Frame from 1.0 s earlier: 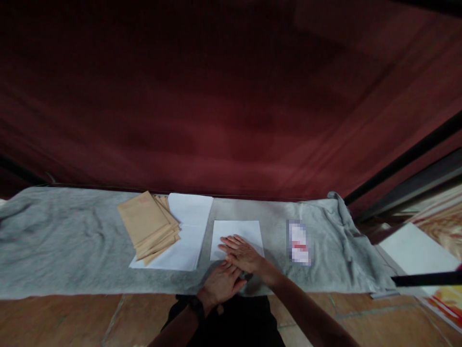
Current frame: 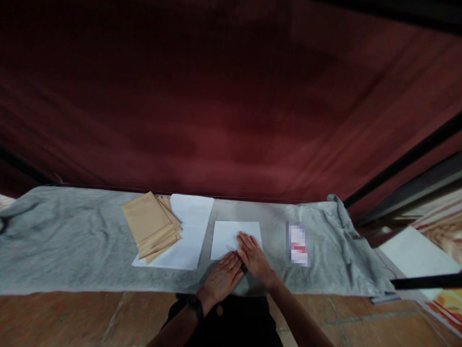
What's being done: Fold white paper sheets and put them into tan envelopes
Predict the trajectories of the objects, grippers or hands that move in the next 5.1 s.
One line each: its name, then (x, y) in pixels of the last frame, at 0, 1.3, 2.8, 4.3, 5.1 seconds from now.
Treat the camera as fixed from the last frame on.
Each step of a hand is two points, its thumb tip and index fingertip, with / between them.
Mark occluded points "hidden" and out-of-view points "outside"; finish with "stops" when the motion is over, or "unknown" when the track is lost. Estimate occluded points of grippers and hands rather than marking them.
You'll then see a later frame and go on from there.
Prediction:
left hand: (242, 275)/(245, 260) (224, 243)/(221, 230) (223, 240)/(224, 236) (227, 249)/(225, 233) (233, 243)/(232, 228)
right hand: (240, 252)/(236, 238) (243, 258)/(241, 243) (254, 240)/(245, 230) (242, 253)/(246, 239) (244, 252)/(246, 238)

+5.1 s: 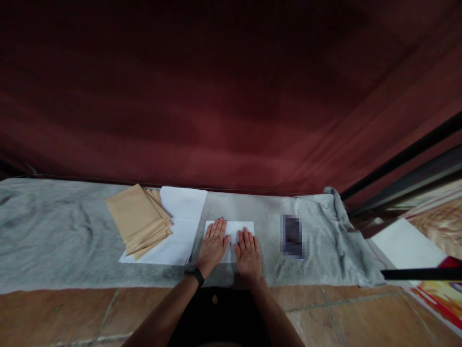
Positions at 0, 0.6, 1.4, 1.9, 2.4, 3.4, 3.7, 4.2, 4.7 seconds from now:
left hand: (226, 237)/(225, 222) (225, 237)/(227, 224) (226, 239)/(224, 225) (227, 275)/(234, 256) (222, 275)/(219, 253) (228, 269)/(230, 249) (228, 262)/(231, 243) (218, 256)/(212, 239) (215, 257)/(207, 240)
right hand: (237, 246)/(239, 231) (232, 239)/(234, 225) (253, 243)/(257, 230) (224, 273)/(225, 252) (233, 271)/(237, 251) (234, 267)/(237, 247) (232, 259)/(233, 242) (242, 256)/(250, 240) (245, 256)/(256, 241)

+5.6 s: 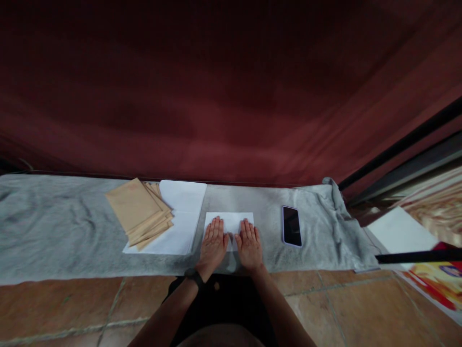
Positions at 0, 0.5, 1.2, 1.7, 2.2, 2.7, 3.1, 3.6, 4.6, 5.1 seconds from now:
folded white paper sheet: (230, 231) (230, 231) (230, 232) (230, 231) (230, 231) (229, 231) (230, 231) (232, 232) (229, 232) (228, 216)
left hand: (225, 236)/(222, 221) (219, 235)/(212, 220) (228, 234)/(232, 220) (226, 230)/(222, 216) (222, 228)/(214, 215) (226, 228)/(229, 215) (229, 228)/(226, 214) (226, 227)/(217, 214) (238, 249)/(232, 229) (221, 225)/(228, 218)
right hand: (237, 236)/(242, 223) (243, 236)/(253, 223) (230, 232)/(232, 219) (239, 230)/(246, 217) (244, 230)/(254, 220) (231, 228)/(230, 217) (235, 226)/(237, 214) (244, 227)/(251, 215) (251, 231)/(249, 230) (257, 217)/(251, 212)

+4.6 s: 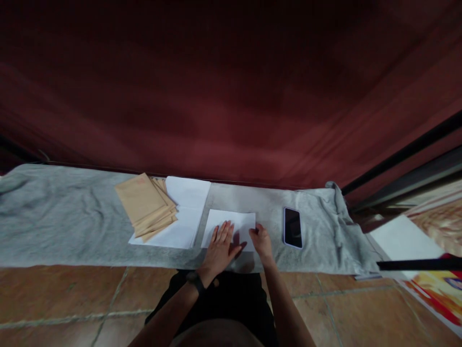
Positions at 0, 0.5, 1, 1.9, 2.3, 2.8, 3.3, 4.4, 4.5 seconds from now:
folded white paper sheet: (230, 229) (231, 213) (228, 228) stops
left hand: (239, 246)/(234, 226) (224, 221)/(230, 215) (229, 240)/(232, 245) (229, 252)/(234, 235) (225, 251)/(222, 233) (222, 251)/(212, 234) (227, 243)/(227, 225) (221, 234)/(216, 218) (225, 234)/(223, 217)
right hand: (253, 230)/(250, 229) (259, 215)/(253, 210) (252, 233)/(254, 224) (227, 245)/(226, 230) (235, 248)/(240, 231) (244, 247)/(255, 233) (234, 238)/(236, 223) (246, 233)/(254, 220) (244, 231)/(250, 218)

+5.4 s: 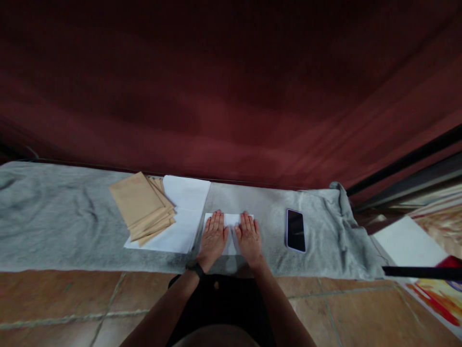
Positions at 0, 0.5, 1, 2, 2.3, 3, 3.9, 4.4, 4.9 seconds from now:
folded white paper sheet: (230, 233) (230, 234) (229, 234) (233, 246) (231, 244) (232, 236) stops
left hand: (225, 230)/(222, 215) (222, 232)/(216, 218) (220, 248)/(217, 231) (217, 232)/(217, 235) (216, 250)/(214, 249) (208, 243)/(214, 245) (215, 244)/(215, 246) stops
right hand: (238, 229)/(241, 216) (251, 232)/(258, 219) (255, 242)/(256, 231) (262, 265)/(264, 249) (255, 280)/(254, 260) (252, 257)/(247, 254) (252, 239)/(253, 229) stops

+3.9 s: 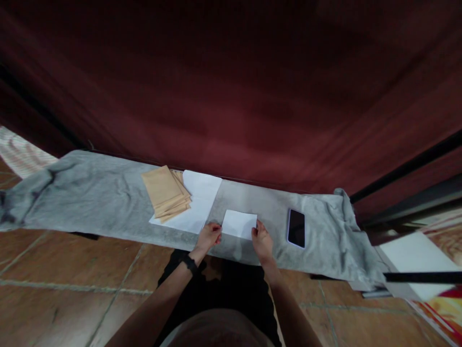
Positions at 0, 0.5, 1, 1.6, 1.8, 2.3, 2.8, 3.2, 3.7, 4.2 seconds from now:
left hand: (222, 230)/(222, 232) (223, 229)/(221, 231) (221, 227)/(221, 229) (239, 239)/(242, 225) (235, 243)/(243, 229) (236, 252)/(233, 229) (233, 252)/(228, 228) (237, 240)/(239, 223) (237, 231)/(241, 217) (235, 227)/(232, 214)
right hand: (255, 230)/(256, 222) (255, 230)/(257, 221) (256, 230)/(257, 223) (250, 232)/(250, 222) (238, 242)/(239, 229) (244, 251)/(250, 235) (246, 252)/(251, 236) (246, 242)/(250, 227) (242, 229)/(245, 218) (248, 229)/(254, 218)

